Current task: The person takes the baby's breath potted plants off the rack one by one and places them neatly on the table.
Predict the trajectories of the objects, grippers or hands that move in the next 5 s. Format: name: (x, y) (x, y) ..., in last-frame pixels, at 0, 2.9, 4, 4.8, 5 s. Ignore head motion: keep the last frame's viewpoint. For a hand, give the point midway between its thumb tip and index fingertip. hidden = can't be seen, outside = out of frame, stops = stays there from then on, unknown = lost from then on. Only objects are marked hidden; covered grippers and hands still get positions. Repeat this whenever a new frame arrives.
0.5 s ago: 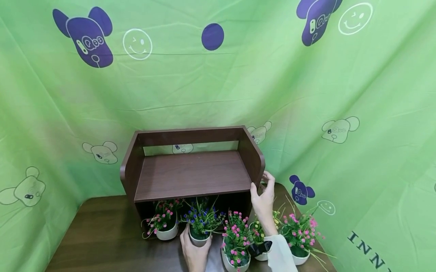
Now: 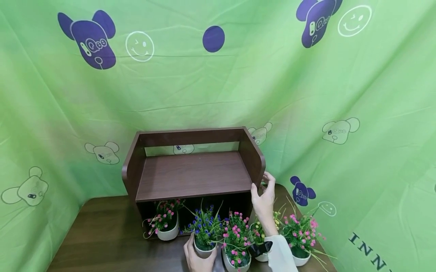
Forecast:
blue baby's breath potted plant: (205, 236) (206, 252) stops
left hand: (216, 239) (205, 257) (184, 235) (176, 232) unknown

